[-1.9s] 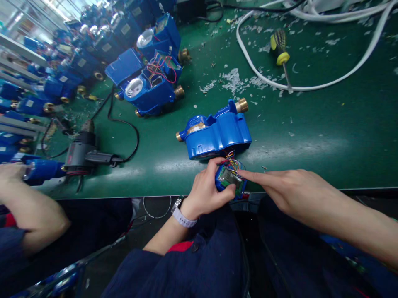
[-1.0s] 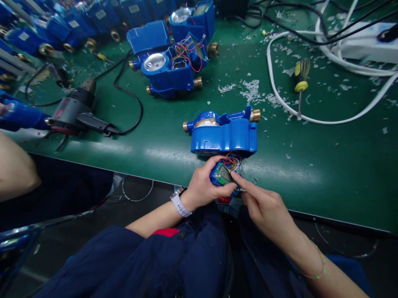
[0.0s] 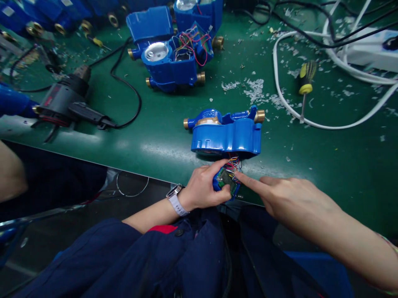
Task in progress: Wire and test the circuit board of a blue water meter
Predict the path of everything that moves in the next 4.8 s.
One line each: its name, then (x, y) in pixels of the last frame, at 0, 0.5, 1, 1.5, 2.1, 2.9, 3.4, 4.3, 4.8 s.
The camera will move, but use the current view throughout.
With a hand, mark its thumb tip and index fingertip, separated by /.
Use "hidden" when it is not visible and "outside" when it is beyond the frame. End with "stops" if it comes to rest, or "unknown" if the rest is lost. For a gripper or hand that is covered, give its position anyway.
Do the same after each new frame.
thin screwdriver with dark green handle: (235, 175) (232, 174) (233, 172) (262, 184) (257, 185) (251, 179) (250, 174) (251, 175) (242, 180)
left hand: (225, 185)/(231, 160) (226, 184)/(230, 160) (231, 185)/(227, 156) (229, 181)/(227, 158) (229, 197)/(216, 161) (228, 193)/(219, 161) (228, 192)/(222, 160) stops
right hand: (269, 191)/(234, 173) (258, 190)/(231, 175) (248, 187)/(230, 171) (270, 196)/(256, 180) (276, 200)/(257, 190) (269, 190)/(254, 182) (282, 187)/(255, 180) (278, 197)/(245, 186) (261, 197)/(244, 182)

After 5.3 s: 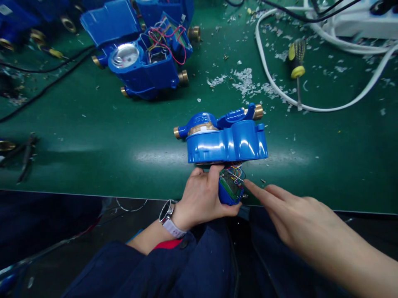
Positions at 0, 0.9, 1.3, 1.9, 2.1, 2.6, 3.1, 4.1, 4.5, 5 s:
circuit board with LCD in blue housing: (231, 187) (230, 190) (243, 194) (255, 196) (254, 197) (252, 200) (253, 198) (258, 195) (261, 196) (261, 198)
thin screwdriver with dark green handle: (244, 181) (248, 185) (266, 189) (308, 201) (303, 202) (283, 195) (292, 193) (282, 180) (284, 178) (282, 177)
left hand: (237, 200)/(225, 167) (238, 205)/(227, 168) (254, 214)/(244, 166) (273, 227)/(248, 167) (268, 223)/(246, 168) (267, 223)/(243, 171) (281, 237)/(236, 172) (250, 181)/(242, 185) (247, 184)/(229, 189) (243, 184)/(237, 184)
right hand: (274, 203)/(244, 182) (261, 198)/(243, 184) (278, 203)/(265, 188) (309, 205)/(295, 184) (311, 216)/(290, 197) (302, 216)/(275, 197) (287, 199)/(273, 178) (267, 187)/(260, 179) (270, 182)/(262, 179) (269, 182)/(263, 185)

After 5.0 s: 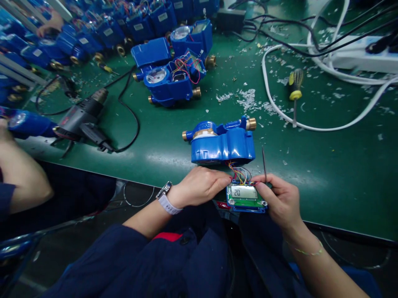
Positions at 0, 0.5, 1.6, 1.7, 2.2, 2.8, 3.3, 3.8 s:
circuit board with LCD in blue housing: (246, 196) (242, 197) (242, 198) (242, 198) (245, 199) (241, 197) (234, 198) (225, 198)
thin screwdriver with dark green handle: (266, 180) (261, 181) (261, 180) (261, 180) (261, 178) (259, 178) (255, 180) (248, 189)
left hand: (231, 181)/(228, 183) (230, 188)/(225, 185) (218, 183)/(220, 186) (220, 185)/(221, 187) (230, 183)/(216, 194) (224, 181)/(215, 180) (230, 223)/(217, 177) (224, 222)/(219, 178)
right hand: (255, 183)/(249, 185) (251, 185)/(246, 187) (250, 184)/(246, 187) (250, 184)/(246, 187) (247, 184)/(245, 187) (246, 182)/(246, 186) (243, 184)/(241, 187) (236, 192)/(234, 186)

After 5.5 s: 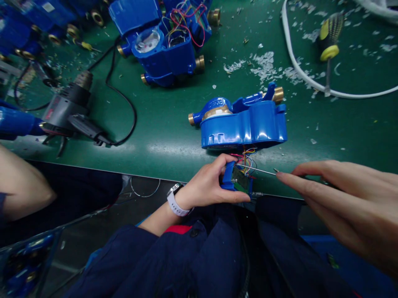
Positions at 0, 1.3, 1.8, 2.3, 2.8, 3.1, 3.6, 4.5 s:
circuit board with LCD in blue housing: (238, 180) (241, 185) (242, 189) (242, 190) (244, 189) (244, 185) (243, 180) (238, 176)
thin screwdriver with dark green handle: hidden hidden hidden (286, 183) (274, 186) (274, 185) (269, 182) (256, 175)
left hand: (251, 202)/(238, 167) (244, 212)/(256, 167) (252, 205)/(248, 163) (246, 211)/(232, 177) (247, 211)/(229, 177) (254, 206)/(238, 163) (242, 183)/(238, 157) (234, 171)/(240, 156)

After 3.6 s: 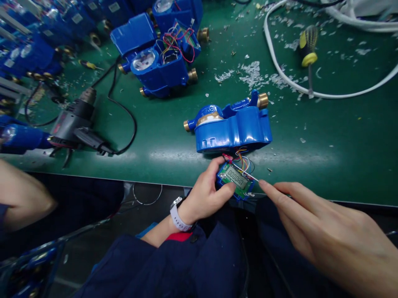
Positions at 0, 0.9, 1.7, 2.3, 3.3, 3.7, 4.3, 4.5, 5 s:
circuit board with LCD in blue housing: (236, 180) (232, 177) (237, 181) (242, 187) (246, 185) (243, 188) (244, 189) (244, 189) (233, 185)
thin screwdriver with dark green handle: (259, 181) (249, 176) (257, 176) (260, 182) (269, 183) (274, 175) (282, 170) (280, 169) (292, 191)
left hand: (235, 183)/(231, 159) (228, 172)/(234, 158) (235, 181)/(240, 159) (237, 184)/(240, 162) (242, 182)/(244, 158) (243, 184)/(249, 163) (242, 186)/(252, 164) (243, 184)/(253, 162) (254, 200)/(240, 165)
right hand: (289, 206)/(258, 184) (263, 190)/(245, 177) (276, 190)/(256, 179) (282, 197)/(261, 184) (312, 211)/(270, 187) (303, 180)/(274, 185) (302, 178)/(277, 181) (298, 175)/(275, 176) (306, 199)/(282, 193)

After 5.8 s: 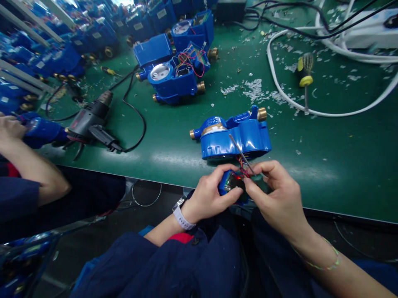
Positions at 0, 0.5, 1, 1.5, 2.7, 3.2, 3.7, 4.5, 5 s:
thin screwdriver with dark green handle: (254, 174) (267, 177) (249, 175) (256, 171) (244, 176) hidden hidden (254, 186) (259, 192)
left hand: (241, 190)/(237, 170) (232, 179)/(234, 172) (236, 177)/(242, 174) (235, 188)/(237, 174) (240, 200)/(234, 188) (241, 202)/(235, 191) (241, 204)/(236, 190) (237, 199)/(224, 177) (237, 207)/(223, 182)
right hand: (246, 177)/(251, 176) (267, 186)/(258, 176) (251, 179)/(240, 168) (249, 177)/(242, 170) (275, 186)/(247, 180) unknown

